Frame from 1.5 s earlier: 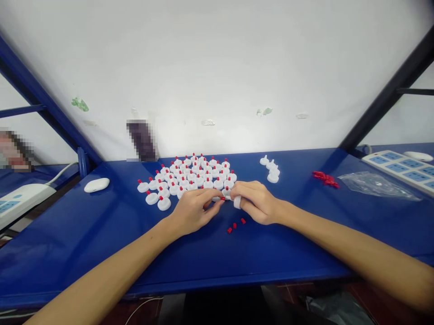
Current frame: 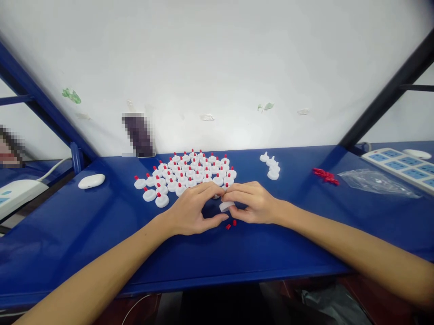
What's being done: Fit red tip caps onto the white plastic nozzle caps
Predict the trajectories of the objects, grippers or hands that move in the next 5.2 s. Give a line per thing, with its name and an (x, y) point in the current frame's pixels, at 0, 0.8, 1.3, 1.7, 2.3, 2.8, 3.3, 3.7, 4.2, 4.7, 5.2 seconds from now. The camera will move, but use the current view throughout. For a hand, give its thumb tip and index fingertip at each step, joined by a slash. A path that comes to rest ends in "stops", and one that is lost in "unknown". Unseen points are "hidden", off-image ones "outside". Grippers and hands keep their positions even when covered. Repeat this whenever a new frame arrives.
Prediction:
white nozzle cap: (227, 206) (228, 213) (227, 207) (225, 209) (224, 213) (222, 219) (221, 220) (220, 215) (218, 201) (221, 212) (214, 206)
white nozzle cap: (273, 175) (273, 175) (273, 175) (273, 175) (273, 175) (273, 175) (273, 175) (273, 175) (273, 175) (273, 175) (246, 174)
red tip cap: hidden hidden hidden (225, 195) (222, 198) (220, 205) (219, 206) (221, 201) hidden hidden hidden
left hand: (224, 215)/(224, 200) (221, 217)/(229, 205) (220, 212)/(231, 198) (217, 213)/(226, 193) (217, 216)/(224, 194) (218, 221)/(223, 206) (216, 222)/(222, 207) (215, 219)/(227, 199) (218, 198)/(225, 190) (222, 209)/(226, 211) (218, 205)/(229, 199)
right hand: (231, 204)/(225, 204) (223, 221)/(227, 199) (225, 214)/(228, 199) (226, 213)/(226, 200) (229, 214)/(218, 199) (228, 220)/(218, 208) (225, 223)/(223, 214) (225, 216)/(219, 202) (226, 200)/(216, 194) (264, 165)/(269, 162) (250, 172)/(246, 173)

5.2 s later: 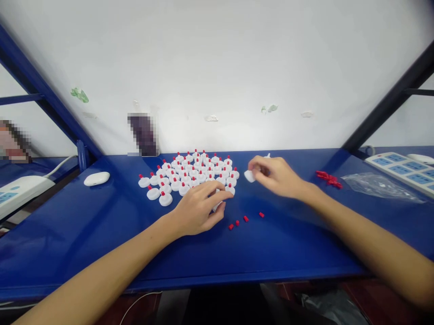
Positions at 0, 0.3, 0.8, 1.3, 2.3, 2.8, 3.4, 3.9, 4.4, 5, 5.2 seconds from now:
white nozzle cap: (250, 175) (226, 196) (228, 216) (231, 220) (223, 197) (220, 198) (220, 204) (223, 207) (223, 199) (223, 198) (224, 202)
red tip cap: (231, 227) (231, 227) (231, 227) (233, 189) (232, 193) (231, 195) (230, 201) (233, 198) (236, 195) hidden hidden
left hand: (222, 205)/(233, 199) (226, 206)/(232, 194) (228, 224)/(239, 211) (232, 224)/(235, 218) (225, 202)/(228, 196) (224, 205)/(224, 200) (229, 210)/(223, 206) (232, 216)/(225, 207) (234, 205)/(228, 204) (233, 198)/(228, 212) (232, 210)/(232, 197)
right hand: (254, 173)/(249, 174) (235, 199)/(234, 190) (234, 234)/(237, 225) (234, 193)/(232, 192) (233, 197)/(230, 194) (233, 200)/(227, 198) (234, 205)/(226, 202) (231, 203)/(238, 216) (238, 200)/(232, 204) (235, 205)/(241, 211) (234, 197)/(248, 208)

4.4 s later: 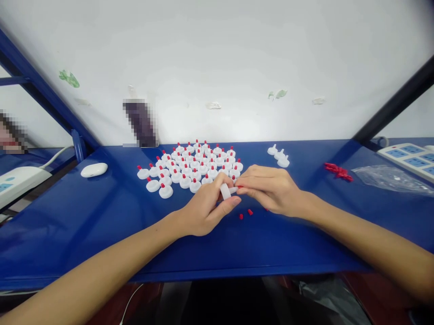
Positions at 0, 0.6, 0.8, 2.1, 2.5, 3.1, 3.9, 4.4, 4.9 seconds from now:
white nozzle cap: (227, 191) (226, 191) (227, 195) (235, 195) (229, 189) stops
white nozzle cap: (283, 162) (283, 162) (283, 162) (283, 162) (278, 163) (228, 199) (227, 203) (226, 194) (224, 193)
red tip cap: (240, 188) hidden hidden (234, 189) (229, 183) stops
red tip cap: (241, 217) (241, 217) (241, 217) (241, 217) (241, 217) (241, 217) (237, 182) stops
left hand: (238, 199)/(231, 197) (237, 191)/(231, 205) (236, 204)/(236, 190) (233, 207)/(235, 203) (227, 195)/(228, 196) (234, 207)/(232, 195) (235, 211)/(232, 200) (231, 200)/(226, 194) (229, 200)/(226, 193)
right hand: (242, 193)/(235, 197) (239, 199)/(245, 205) (238, 190)/(252, 202) (278, 151)/(284, 152) (277, 157)/(276, 157) (240, 196)/(236, 193) (240, 188)/(241, 189) (236, 186)/(239, 191) (237, 186)/(236, 185)

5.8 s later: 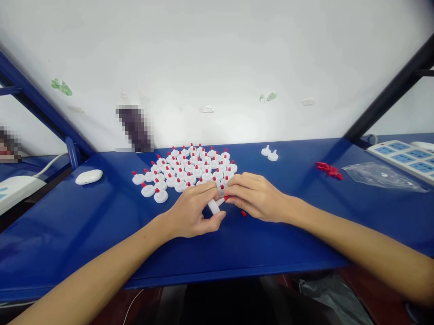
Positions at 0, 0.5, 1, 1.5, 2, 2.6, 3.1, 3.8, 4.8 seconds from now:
white nozzle cap: (214, 207) (215, 198) (212, 201) (211, 203) (215, 207) (219, 205) (238, 175) (239, 180) (240, 180)
red tip cap: (227, 198) (230, 192) (227, 198) (226, 202) (229, 203) (235, 205) (238, 188) (241, 174) (240, 174)
left hand: (223, 212)/(215, 209) (226, 213)/(215, 201) (224, 207)/(205, 209) (226, 216)/(206, 213) (228, 219)/(213, 215) (231, 212)/(223, 221) (218, 205)/(209, 213) (227, 216)/(232, 217) (222, 210)/(232, 209)
right hand: (229, 201)/(225, 198) (233, 196)/(225, 194) (231, 201)/(222, 196) (229, 206)/(233, 212) (229, 207)/(243, 215) (237, 211)/(243, 218) (245, 172)/(252, 184) (240, 180)/(247, 182) (267, 154)/(271, 151)

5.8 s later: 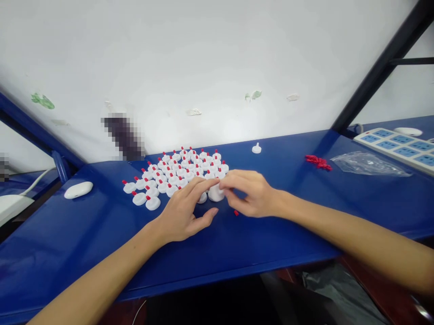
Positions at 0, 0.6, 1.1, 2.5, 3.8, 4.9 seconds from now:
white nozzle cap: (216, 192) (209, 203) (211, 207) (209, 203) (202, 198) (210, 201)
red tip cap: (237, 213) (237, 212) (224, 197) (219, 193) (216, 192) (221, 194)
left hand: (213, 207)/(219, 184) (214, 209)/(215, 197) (216, 214)/(218, 204) (215, 209)/(214, 201) (212, 202)/(203, 201) (222, 209)/(209, 202)
right hand: (230, 191)/(222, 193) (242, 218)/(238, 214) (226, 204)/(226, 200) (219, 201)/(217, 196) (220, 197)/(217, 196) (220, 199)/(231, 204)

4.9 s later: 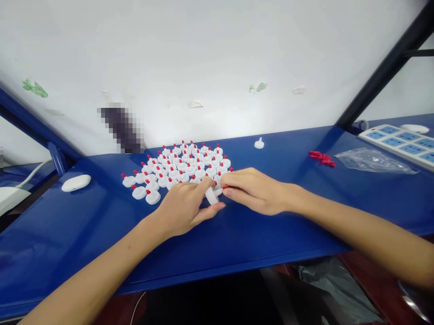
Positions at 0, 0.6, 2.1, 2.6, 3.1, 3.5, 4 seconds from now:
white nozzle cap: (212, 195) (228, 188) (228, 188) (228, 188) (228, 188) hidden hidden
white nozzle cap: (259, 144) (259, 144) (213, 202) (215, 206) (213, 205) (213, 205) (211, 202)
red tip cap: (255, 202) (255, 202) hidden hidden (231, 176) (222, 192) (224, 193)
left hand: (225, 204)/(211, 196) (218, 204)/(212, 207) (218, 208)/(215, 202) (219, 212)/(214, 207) (219, 211)/(212, 208) (217, 210)/(211, 210) (218, 211)/(213, 203)
right hand: (223, 193)/(234, 198) (235, 174)/(234, 170) (223, 201)/(218, 199) (250, 207)/(267, 199) (231, 183)/(231, 184) (223, 196)/(220, 198) (227, 195)/(227, 201)

